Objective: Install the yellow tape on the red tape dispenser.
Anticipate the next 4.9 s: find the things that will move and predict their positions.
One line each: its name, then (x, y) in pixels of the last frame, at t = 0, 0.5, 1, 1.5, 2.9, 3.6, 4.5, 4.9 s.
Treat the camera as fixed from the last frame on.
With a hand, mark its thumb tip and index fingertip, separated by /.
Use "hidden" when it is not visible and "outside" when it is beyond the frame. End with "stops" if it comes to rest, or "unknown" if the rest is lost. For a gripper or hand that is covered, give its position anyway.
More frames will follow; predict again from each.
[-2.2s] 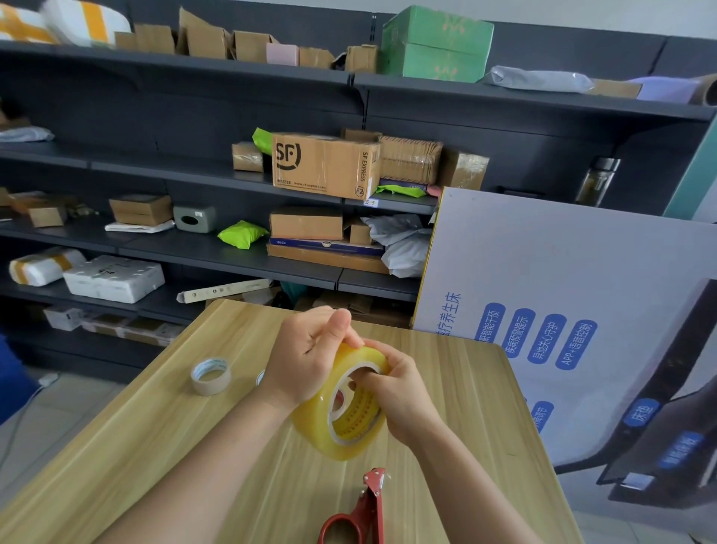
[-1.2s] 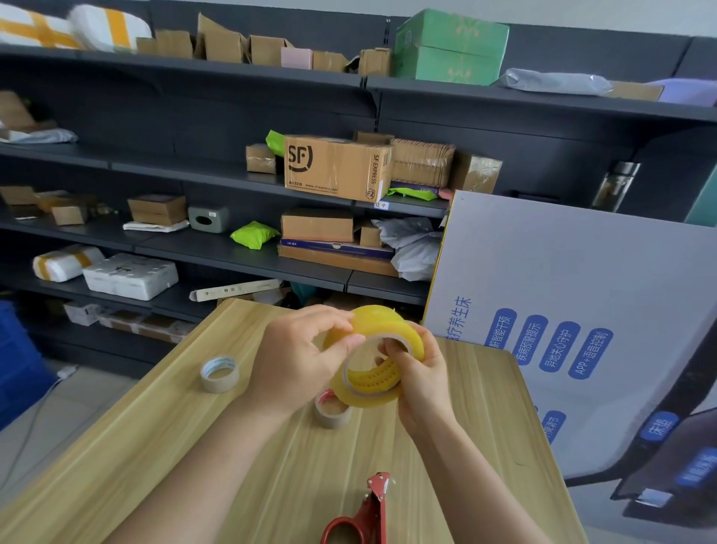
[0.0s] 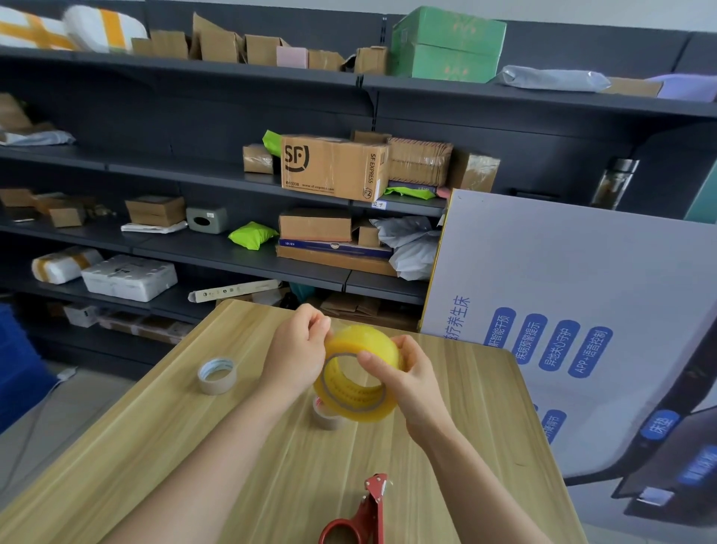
yellow tape roll: (358, 374) (341, 390) (347, 403) (351, 441) (325, 503) (341, 537) outside outside
red tape dispenser: (364, 516) (364, 516) (364, 516) (364, 516) (364, 516) (363, 515) (379, 515) (387, 528)
left hand: (322, 313)/(326, 330) (299, 318)/(315, 326) (303, 320)/(314, 325) (295, 344)/(304, 350) (332, 496)/(330, 498) (325, 515)/(337, 510) (349, 531)/(358, 526) (340, 530)/(351, 529)
right hand: (357, 356)/(373, 350) (350, 360)/(347, 370) (347, 411)/(351, 405) (335, 419)/(334, 425) (308, 513)/(312, 508) (370, 518)/(374, 497) (403, 521)/(401, 515) (414, 542)/(417, 537)

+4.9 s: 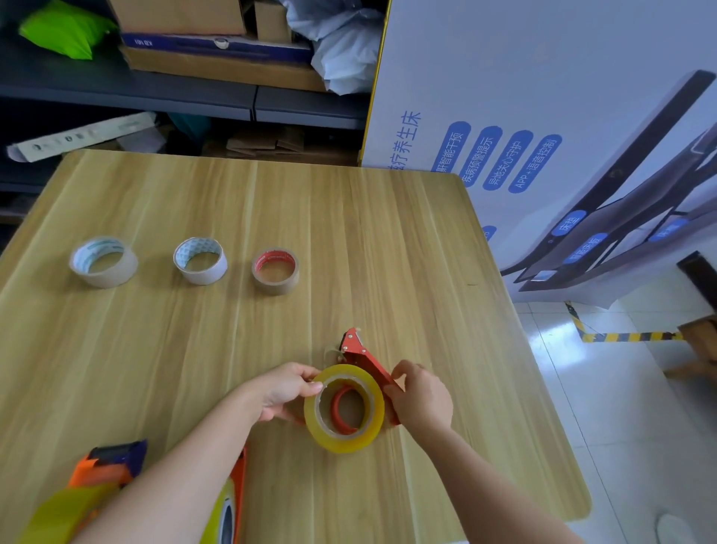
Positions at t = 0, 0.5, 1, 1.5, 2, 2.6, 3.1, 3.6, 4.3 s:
yellow tape roll: (344, 408) (354, 403) (365, 408) (360, 405) (338, 367) (332, 327) (329, 317) (336, 322) (335, 343)
red tape dispenser: (365, 376) (361, 367) (368, 368) (375, 371) (331, 333) (319, 285) (327, 268) (332, 265) (323, 280)
left hand: (318, 389)/(329, 385) (332, 383)/(340, 378) (344, 390)/(343, 377) (329, 390)/(328, 378) (333, 343)/(342, 351) (312, 246)/(301, 235) (340, 250)/(324, 241) (328, 245)/(308, 221) (318, 185)/(312, 197)
right hand: (392, 379)/(394, 374) (373, 367)/(375, 365) (392, 381)/(385, 383) (344, 442)/(357, 424) (337, 346)/(330, 360) (316, 305)/(324, 303) (309, 303)/(316, 299) (309, 300)/(312, 301) (306, 319)/(312, 317)

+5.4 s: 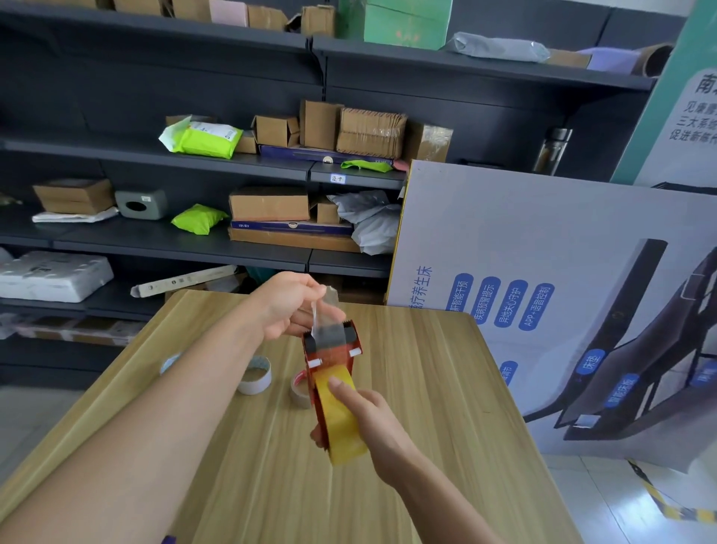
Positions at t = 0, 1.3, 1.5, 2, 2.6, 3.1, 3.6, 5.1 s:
yellow tape roll: (338, 413) (324, 411) (321, 411) (332, 411) (358, 380) (373, 370) (394, 388) outside
red tape dispenser: (329, 372) (312, 369) (313, 367) (314, 364) (344, 341) (358, 342) (379, 368) outside
left hand: (323, 289)/(328, 300) (308, 205)/(313, 209) (300, 207)/(308, 213) (280, 274)/(280, 272) (318, 359)/(321, 351) (333, 358)/(343, 369) (377, 392)/(372, 408) outside
right hand: (324, 389)/(323, 408) (311, 394)/(304, 427) (305, 413)/(305, 427) (330, 415)/(317, 432) (375, 361)/(347, 394) (387, 342)/(367, 365) (406, 356)/(382, 366) outside

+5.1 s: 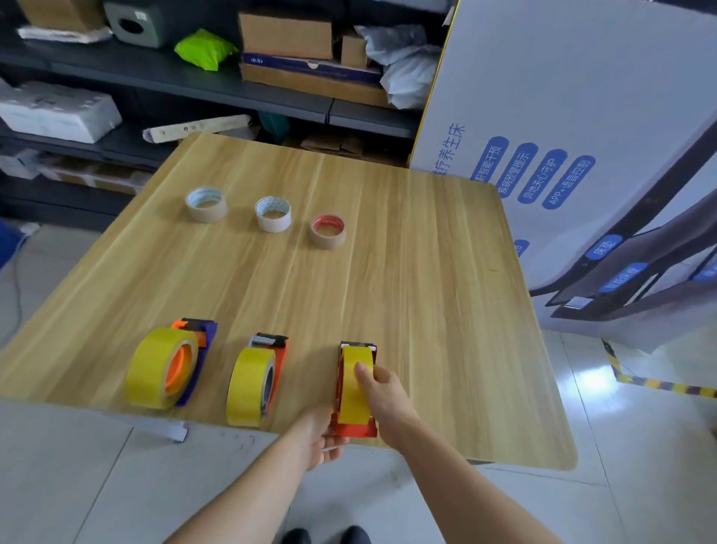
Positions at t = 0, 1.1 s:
left hand: (339, 409)/(354, 415) (347, 379)/(342, 387)
right hand: (354, 361)/(349, 381) (353, 372)/(364, 363)

